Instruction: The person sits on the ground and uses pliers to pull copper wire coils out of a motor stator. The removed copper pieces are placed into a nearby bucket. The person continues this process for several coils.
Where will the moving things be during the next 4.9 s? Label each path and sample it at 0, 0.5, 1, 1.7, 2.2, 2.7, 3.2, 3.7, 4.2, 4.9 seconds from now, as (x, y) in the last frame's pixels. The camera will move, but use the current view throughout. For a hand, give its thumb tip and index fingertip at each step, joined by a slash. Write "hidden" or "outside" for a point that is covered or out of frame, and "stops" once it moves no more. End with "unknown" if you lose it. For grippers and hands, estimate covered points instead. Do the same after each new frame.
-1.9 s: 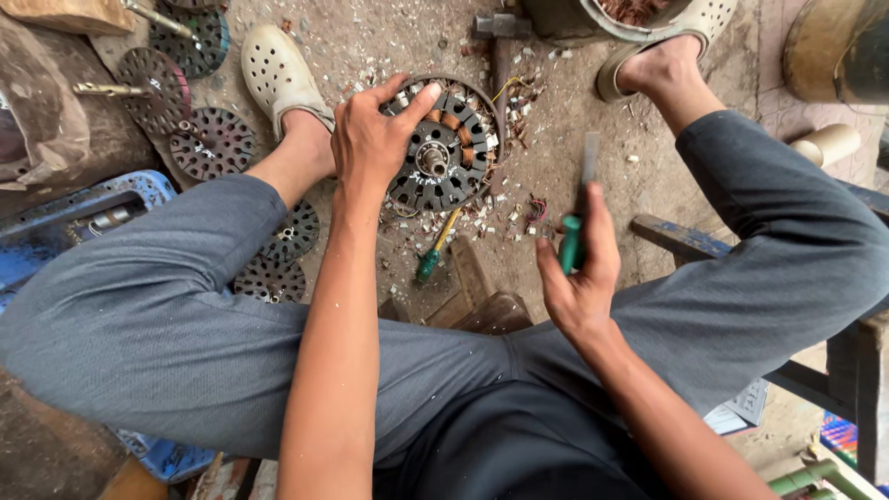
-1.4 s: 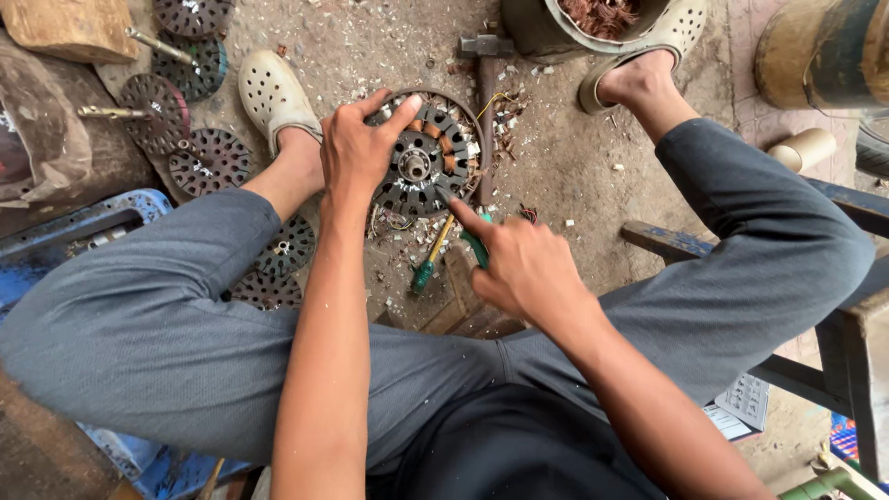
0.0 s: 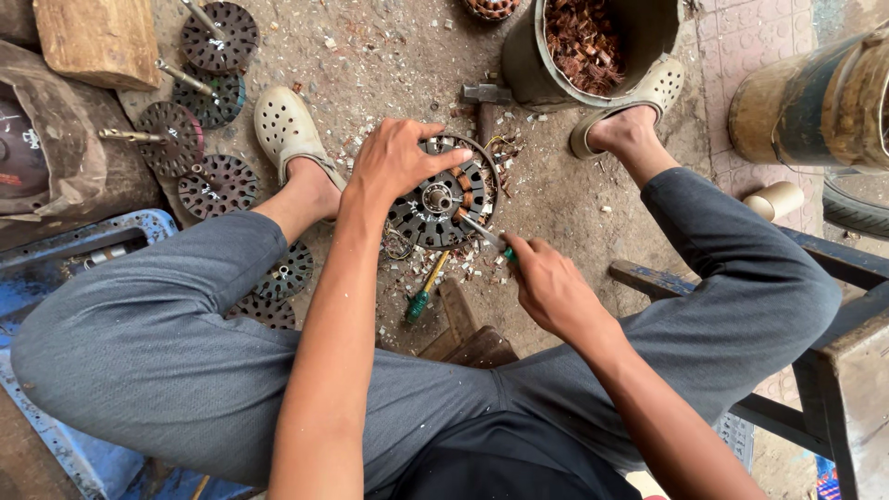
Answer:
green-handled pliers: (500, 246) (501, 223) (656, 139) (533, 232) (482, 256) (474, 257) (490, 251) (482, 257) (475, 255) (471, 267)
round slotted motor stator: (436, 201) (440, 201) (436, 204) (430, 179) (440, 186) (443, 191) (440, 182) (440, 185) (446, 189) (450, 192)
copper coil piece: (460, 214) (481, 187) (676, 116) hidden hidden hidden hidden hidden hidden hidden
left hand: (470, 160)/(435, 128) (469, 160)/(435, 130) (447, 141)/(426, 117) (401, 141)/(391, 131) (406, 144)/(398, 133) (400, 144)/(406, 153) (387, 143)/(403, 173) (389, 146)/(402, 163) (402, 147)/(404, 142) (399, 151)/(405, 151)
right hand: (514, 268)/(508, 235) (494, 231)/(501, 222) (644, 127)/(649, 129) (529, 270)/(520, 209) (484, 292)/(469, 223) (472, 302)/(462, 238) (487, 279)/(488, 232) (496, 292)/(470, 223) (478, 295)/(470, 228) (443, 291)/(466, 220)

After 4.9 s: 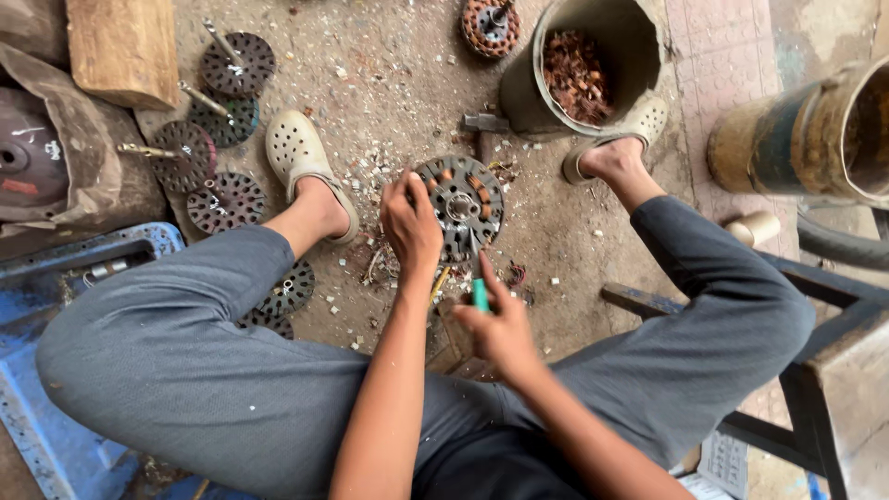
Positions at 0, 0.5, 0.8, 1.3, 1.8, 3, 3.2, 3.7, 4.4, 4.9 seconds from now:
green-handled pliers: (478, 278) (477, 253) (547, 289) (489, 281) (498, 263) (472, 276) (532, 287) (661, 152) (537, 217) (523, 224)
copper coil piece: (486, 210) (486, 210) (486, 210) (486, 210) (485, 230) (467, 245) (567, 219) (792, 86) hidden hidden
copper coil piece: (475, 182) (475, 182) (475, 182) (475, 182) (475, 182) (475, 182) (475, 182) (475, 182) (475, 182) (486, 206)
left hand: (410, 167)/(414, 168) (405, 160)/(405, 151) (420, 159)/(419, 148) (420, 160)/(418, 147) (419, 159)/(418, 146) (430, 157)/(421, 148) stops
right hand: (451, 300)/(474, 234) (481, 295)/(469, 245) (553, 335)/(539, 258) (513, 321)/(486, 290) (531, 294)/(515, 250) (485, 315)/(490, 285) (523, 326)/(504, 300) (631, 198)/(645, 147) (549, 248)/(538, 214) (537, 247)/(508, 206)

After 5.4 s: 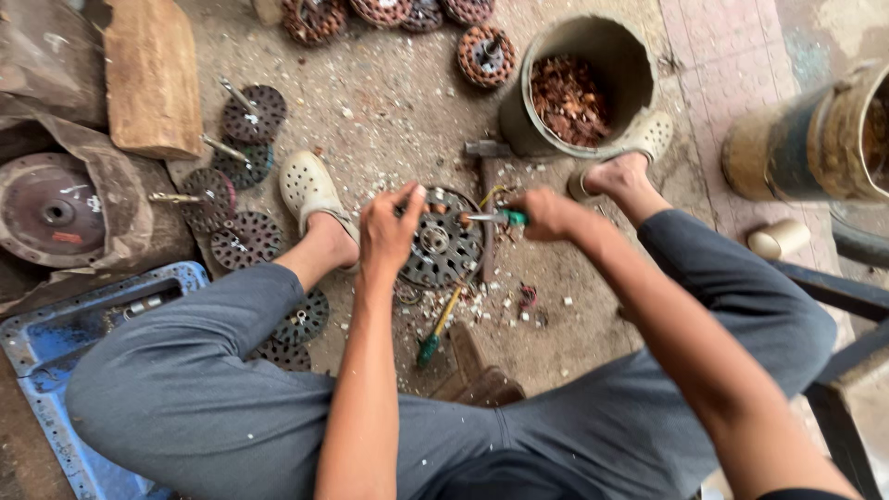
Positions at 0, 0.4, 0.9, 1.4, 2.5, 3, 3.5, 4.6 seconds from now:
green-handled pliers: (504, 217) (490, 205) (606, 159) (532, 227) (473, 289) (475, 298) (479, 291) (473, 313)
copper coil piece: (464, 218) (446, 181) (636, 79) hidden hidden hidden hidden hidden
left hand: (423, 190)/(413, 183) (420, 190)/(411, 182) (425, 190)/(415, 181) (425, 183)/(414, 177) (431, 189)/(415, 178) (431, 188)/(419, 184) (433, 188)/(419, 183) (415, 196)/(400, 196)
right hand: (529, 222)/(503, 216) (519, 224)/(496, 220) (602, 183)/(600, 163) (540, 252)/(525, 234) (464, 305)/(464, 250) (468, 318)/(467, 257) (483, 289)/(466, 258) (466, 307)/(471, 287)

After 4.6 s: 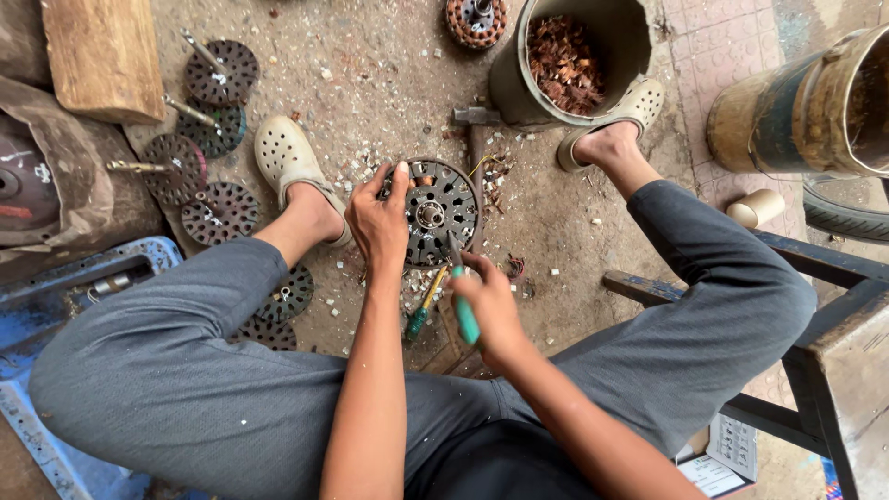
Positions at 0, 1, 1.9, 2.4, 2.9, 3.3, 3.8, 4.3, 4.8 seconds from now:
green-handled pliers: (461, 292) (485, 281) (478, 261) (484, 272) (481, 300) (492, 316) (478, 271) (472, 282) (478, 288)
left hand: (402, 167)/(385, 165) (391, 173)/(390, 175) (387, 182)/(391, 182) (409, 182)/(383, 179) (424, 168)/(399, 161) (453, 176)/(433, 156) (462, 172)/(439, 149) stops
right hand: (454, 287)/(459, 264) (489, 321)/(479, 242) (481, 286)/(471, 222) (487, 299)/(478, 235) (489, 346)/(468, 273) (498, 361)/(481, 282) (478, 318)/(469, 248) stops

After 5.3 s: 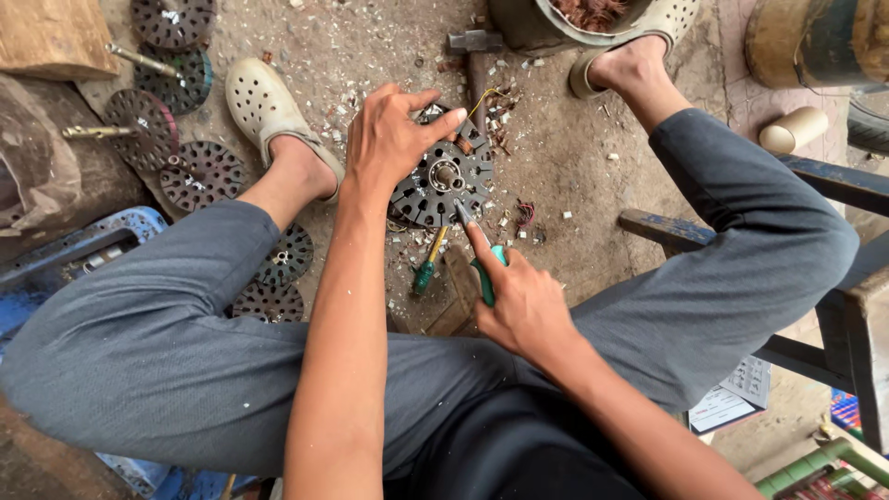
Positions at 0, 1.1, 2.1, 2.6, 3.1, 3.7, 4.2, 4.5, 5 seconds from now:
green-handled pliers: (483, 258) (507, 255) (515, 243) (493, 233) (497, 256) (496, 255) (611, 258) (475, 295) (495, 253)
left hand: (463, 120)/(433, 95) (418, 131)/(380, 124) (415, 127)/(377, 121) (417, 125)/(378, 120) (423, 128)/(376, 121) (425, 128)/(380, 122) (426, 125)/(382, 118) stops
right hand: (483, 296)/(472, 217) (504, 301)/(499, 218) (503, 272)/(495, 203) (499, 265)/(495, 196) (490, 286)/(497, 204) (491, 290)/(495, 215) (559, 267)/(632, 208) (496, 345)/(462, 264) (504, 291)/(498, 211)

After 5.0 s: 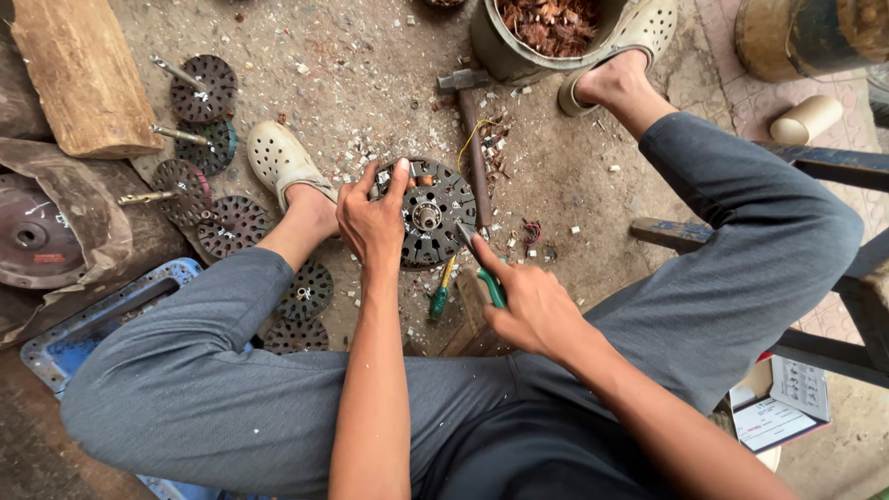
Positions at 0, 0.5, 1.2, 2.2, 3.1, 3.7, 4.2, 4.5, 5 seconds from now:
green-handled pliers: (482, 271) (489, 289) (492, 266) (471, 254) (471, 206) (474, 221) (473, 217) (462, 258) (479, 285)
round slotted motor stator: (426, 214) (425, 218) (414, 221) (410, 224) (404, 226) (402, 229) (403, 229) (403, 228) (408, 224)
left hand: (404, 166)/(370, 162) (405, 168)/(371, 163) (420, 173)/(385, 159) stops
right hand: (495, 305)/(480, 232) (488, 308)/(487, 237) (497, 303)/(472, 241) (479, 290)/(454, 236) (482, 213)/(442, 222) (498, 240)/(454, 236) (493, 239)/(443, 233) (466, 275)/(446, 240) (472, 298)/(462, 252)

